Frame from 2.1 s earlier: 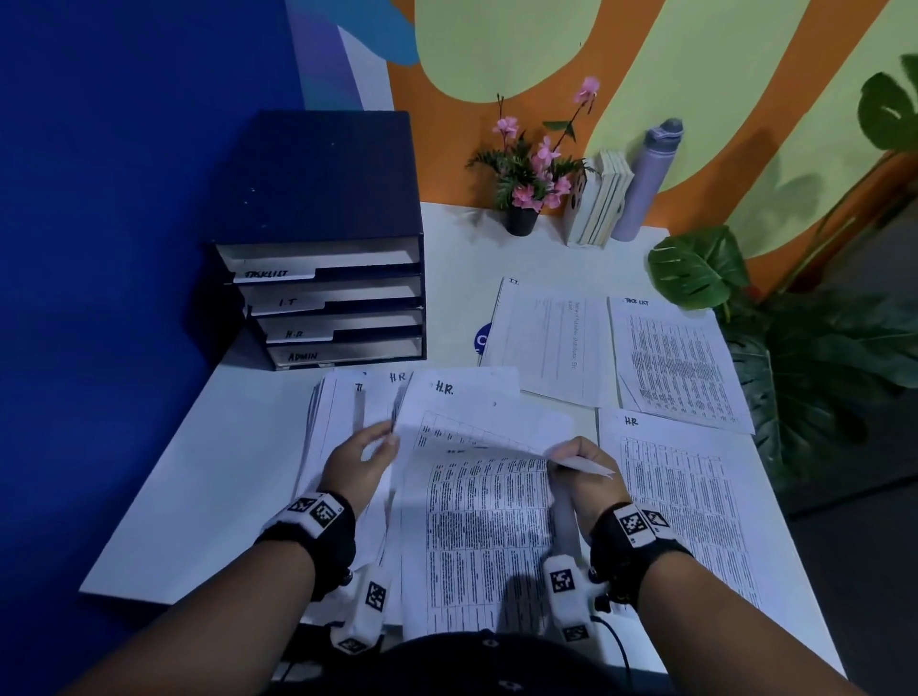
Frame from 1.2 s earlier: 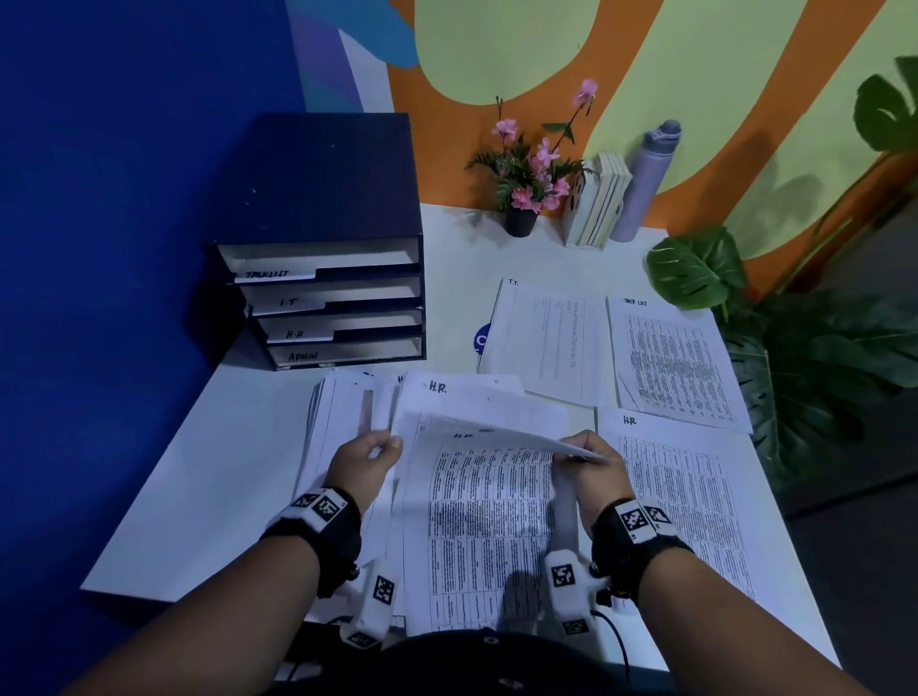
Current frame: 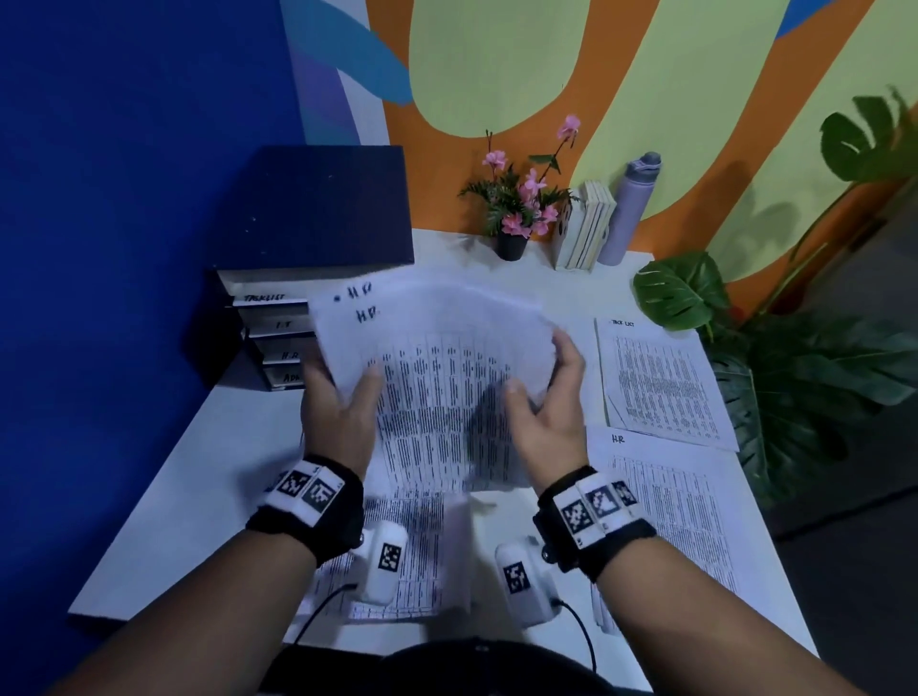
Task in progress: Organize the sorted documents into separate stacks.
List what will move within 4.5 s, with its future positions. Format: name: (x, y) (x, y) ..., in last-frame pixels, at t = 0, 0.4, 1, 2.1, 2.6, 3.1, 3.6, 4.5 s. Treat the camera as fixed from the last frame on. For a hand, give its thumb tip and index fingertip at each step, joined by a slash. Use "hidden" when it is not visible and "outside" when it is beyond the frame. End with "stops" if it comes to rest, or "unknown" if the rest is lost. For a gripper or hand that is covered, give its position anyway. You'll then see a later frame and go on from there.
bunch of H.R. table sheets: (438, 385) (473, 421) (682, 533) (708, 522) stops
bunch of Task List sheets: hidden hidden (387, 499) (400, 523) (448, 503) (460, 503) (483, 496) (502, 515)
left hand: (372, 367)/(348, 337) (403, 412)/(388, 383) (400, 513)/(382, 458) (433, 552)/(388, 485) (369, 485)/(349, 471) (365, 497)/(359, 488) (346, 497)/(348, 432) (388, 464)/(381, 477)
right hand: (511, 382)/(543, 329) (544, 396)/(551, 380) (748, 527)/(751, 498) (489, 494)/(499, 482) (508, 478)/(511, 475) (529, 479)/(529, 483) (545, 486)/(551, 484) (560, 488)/(556, 483)

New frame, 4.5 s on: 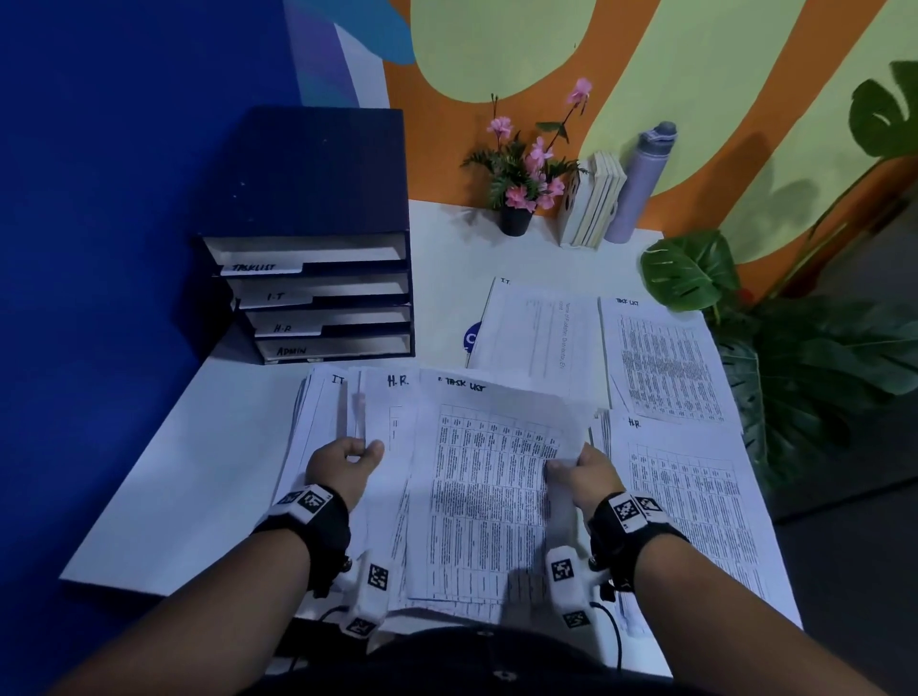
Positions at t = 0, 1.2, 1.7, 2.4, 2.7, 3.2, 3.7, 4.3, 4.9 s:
bunch of Task List sheets: (495, 495) (520, 398) (679, 339) (675, 358) stops
H.R. table sheet: (390, 466) (433, 458) (453, 471) (451, 476) (445, 484) (438, 496) (607, 486) (696, 508) (696, 508)
bunch of I.T. text sheets: hidden hidden hidden hidden hidden hidden (440, 489) (466, 484) (470, 483)
left hand: (380, 441)/(372, 454) (401, 428)/(386, 412) (397, 446)/(368, 399) (398, 455)/(370, 440) (377, 446)/(372, 460) (375, 447)/(345, 475) (363, 466)/(354, 453) (397, 459)/(393, 448) (360, 462)/(355, 429)
right hand: (554, 469)/(551, 465) (600, 428)/(594, 411) (739, 386)/(716, 370) (570, 408)/(568, 399) (510, 448)/(517, 430) (500, 458)/(512, 463) (685, 468)/(680, 460) (543, 452)/(558, 448) (538, 463)/(548, 467)

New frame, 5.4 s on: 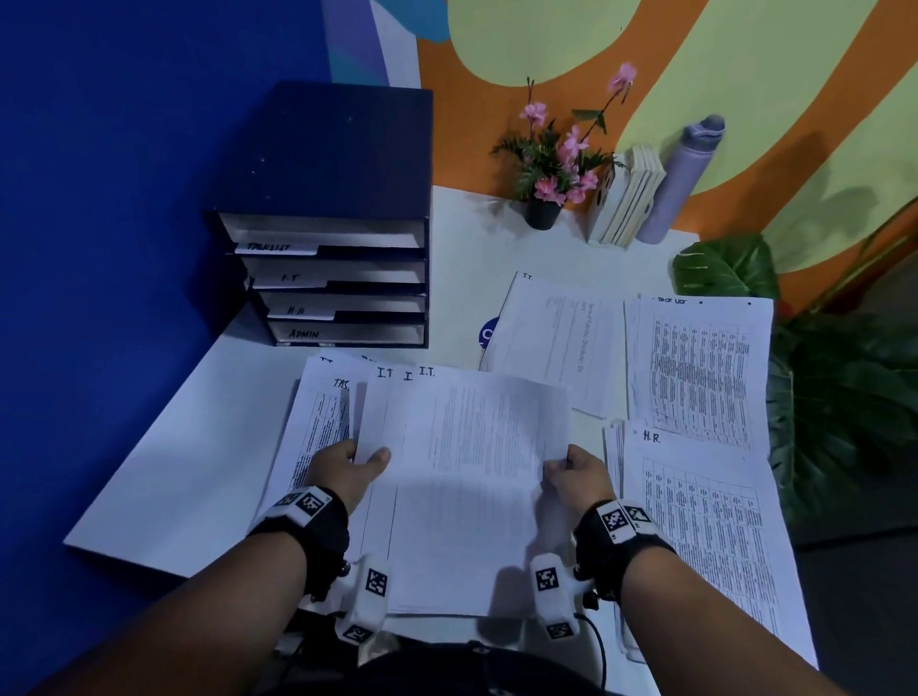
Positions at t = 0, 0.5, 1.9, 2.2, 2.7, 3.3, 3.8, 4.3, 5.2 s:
bunch of I.T. text sheets: (466, 488) (470, 502) (459, 440) (573, 359) (575, 345) (569, 342) stops
few H.R. table sheets: hidden hidden hidden (423, 467) (425, 476) (483, 476) (539, 513) (579, 486) (723, 547)
Task List table sheet: (318, 423) (318, 423) (318, 423) (318, 423) (318, 423) (318, 423) (332, 504) (333, 507) (413, 517)
left hand: (382, 447)/(378, 459) (382, 437)/(376, 423) (380, 415)/(376, 420) (353, 450)/(353, 424) (349, 449)/(340, 425) (367, 443)/(359, 401) (319, 483)/(273, 456) (317, 475)/(292, 454) (350, 480)/(322, 456)
right hand: (556, 475)/(552, 474) (539, 472)/(557, 474) (544, 458)/(530, 439) (641, 408)/(635, 392) (599, 366)/(607, 348) (570, 447)/(567, 416) (622, 503)/(614, 481) (663, 493)/(659, 464) (653, 529)/(668, 489)

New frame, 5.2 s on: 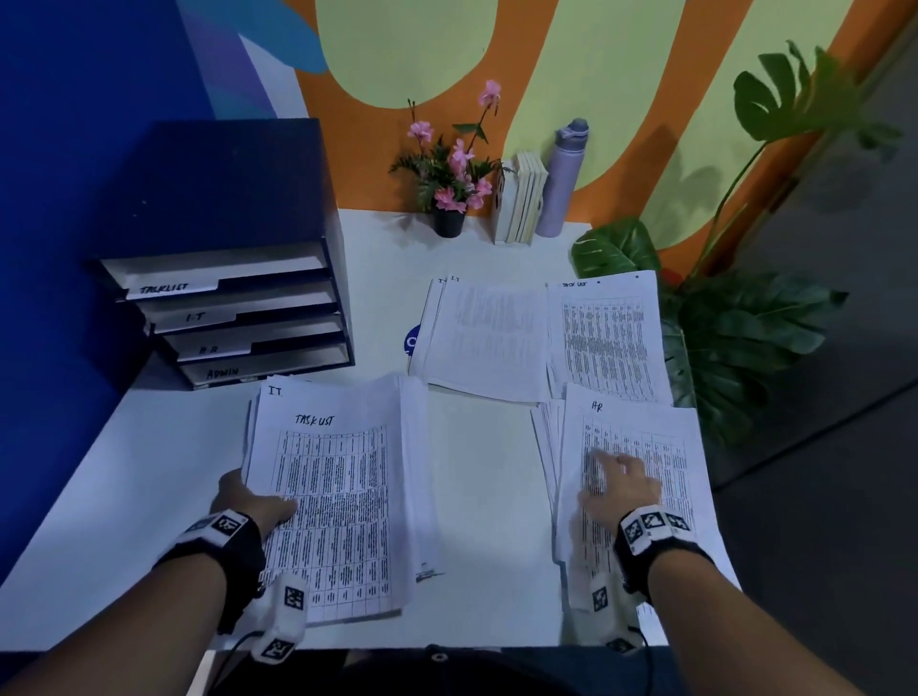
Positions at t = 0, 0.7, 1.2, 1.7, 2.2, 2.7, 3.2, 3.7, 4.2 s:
few H.R. table sheets: (638, 488) (611, 470) stops
Task List table sheet: (330, 509) (327, 517) (355, 522) (350, 519) (356, 489) (428, 392) (598, 331) (601, 338) (602, 340)
I.T. title page sheets: hidden hidden hidden (267, 430) (267, 430) (267, 430) (267, 430) (314, 487) (359, 497)
left hand: (292, 509)/(260, 491) (294, 498)/(238, 442) (361, 522)/(316, 472) (262, 493)/(245, 460) (290, 460)/(243, 428) (328, 410)/(308, 389) (347, 459)/(315, 426) (328, 482)/(285, 454) (371, 507)/(330, 471)
right hand: (585, 490)/(593, 451) (558, 485)/(552, 451) (391, 466)/(423, 456) (407, 472)/(403, 470) (416, 437)/(420, 451) (507, 423)/(513, 384) (642, 369)/(637, 339) (561, 379)/(554, 361) (404, 468)/(421, 469)

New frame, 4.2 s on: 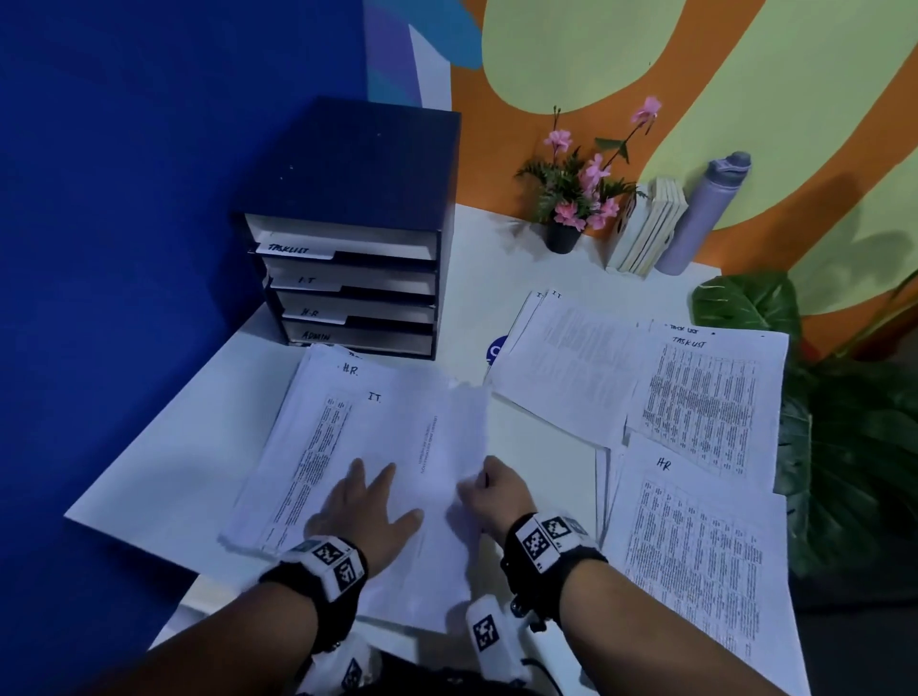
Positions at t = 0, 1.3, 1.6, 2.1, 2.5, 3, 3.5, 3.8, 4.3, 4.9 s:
I.T. title page sheets: (409, 495) (448, 452) (443, 416) (581, 375) (572, 359) (566, 356) stops
H.R. table sheet: (316, 452) (367, 394) (356, 363) (402, 420) (415, 425) (571, 488) (679, 565) (690, 573) stops
bunch of H.R. table sheets: hidden (305, 399) (305, 399) (305, 399) (305, 399) (305, 399) (354, 475) (373, 503) (393, 498) (418, 474)
left hand: (418, 508)/(387, 458) (358, 408)/(365, 419) (364, 406)/(359, 410) (336, 410)/(330, 412) (345, 422)/(352, 416) (395, 449)/(383, 411) (393, 508)/(365, 453) (405, 544)/(392, 477) (331, 497)/(306, 432) (343, 442)/(339, 445)
right hand: (459, 480)/(476, 487) (517, 457)/(525, 472) (504, 447)/(512, 459) (641, 428)/(636, 415) (609, 376)/(616, 360) (660, 499)/(648, 468) (644, 514)/(646, 486) (453, 491)/(475, 484) (479, 486)/(490, 497) (524, 481)/(536, 494)

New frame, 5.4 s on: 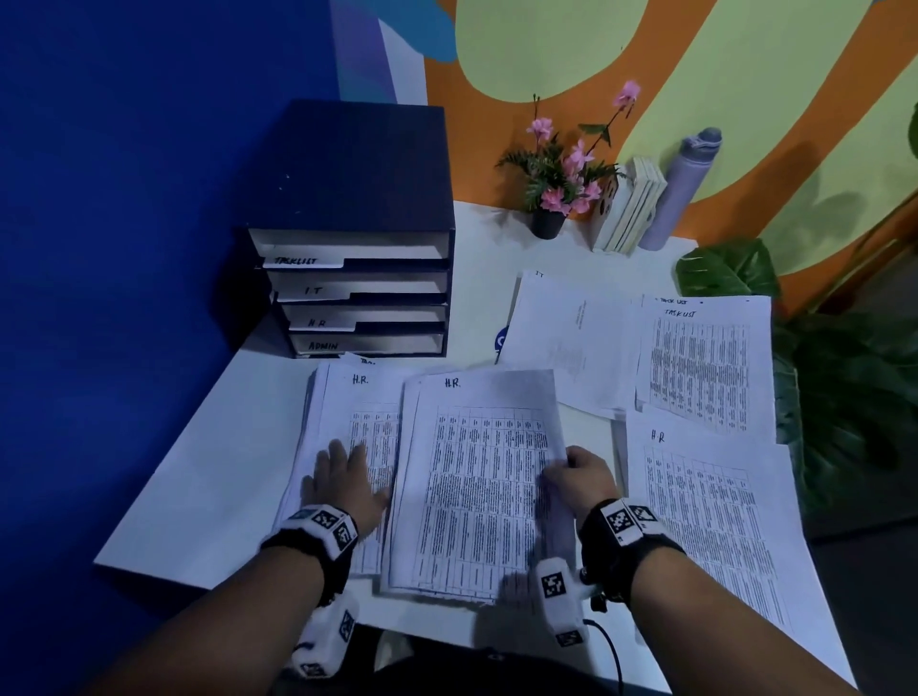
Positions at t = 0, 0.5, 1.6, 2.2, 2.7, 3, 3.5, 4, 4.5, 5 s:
bunch of H.R. table sheets: (476, 485) (467, 499) (471, 489) (491, 489) (680, 514) (703, 527) (717, 518) stops
I.T. table sheet: hidden hidden hidden (359, 437) (359, 437) (402, 468) (444, 494) (398, 477) (403, 463) (454, 443)
Admin table sheets: hidden hidden hidden hidden hidden hidden (337, 408) (337, 408) (322, 408) (360, 403)
left hand: (381, 484)/(357, 440) (379, 500)/(361, 434) (376, 459)/(358, 453) (417, 429)/(414, 428) (396, 460)/(379, 418) (400, 477)/(362, 436) (422, 509)/(403, 457) (323, 462)/(313, 455) (337, 447)/(314, 441) (361, 440)/(361, 430)
right hand: (548, 472)/(547, 474) (528, 479)/(536, 479) (546, 477)/(552, 449) (557, 463)/(557, 443) (774, 493)/(772, 458) (690, 480)/(704, 445) (485, 480)/(486, 473) (446, 476)/(443, 473) (463, 454)/(459, 450) (503, 433)/(521, 422)

